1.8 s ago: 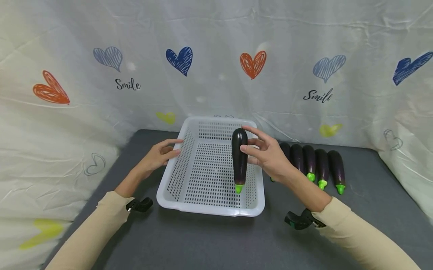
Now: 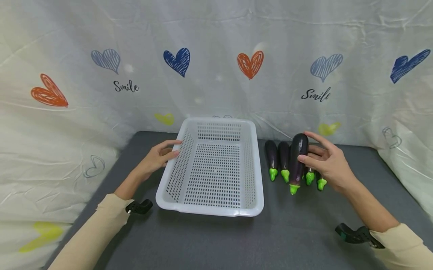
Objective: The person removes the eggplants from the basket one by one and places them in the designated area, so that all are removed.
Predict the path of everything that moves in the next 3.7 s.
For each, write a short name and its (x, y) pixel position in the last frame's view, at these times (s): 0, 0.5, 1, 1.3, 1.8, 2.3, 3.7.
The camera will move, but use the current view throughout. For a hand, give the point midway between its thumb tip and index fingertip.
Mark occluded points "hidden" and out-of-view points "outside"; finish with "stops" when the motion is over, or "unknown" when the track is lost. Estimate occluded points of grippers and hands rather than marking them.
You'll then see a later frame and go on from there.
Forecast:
purple eggplant with green stem: (298, 163) (315, 165) (331, 165) (340, 168) (354, 170) (357, 172) (352, 173)
right hand: (303, 145) (319, 149) (335, 149) (343, 151) (355, 152) (358, 153) (350, 160)

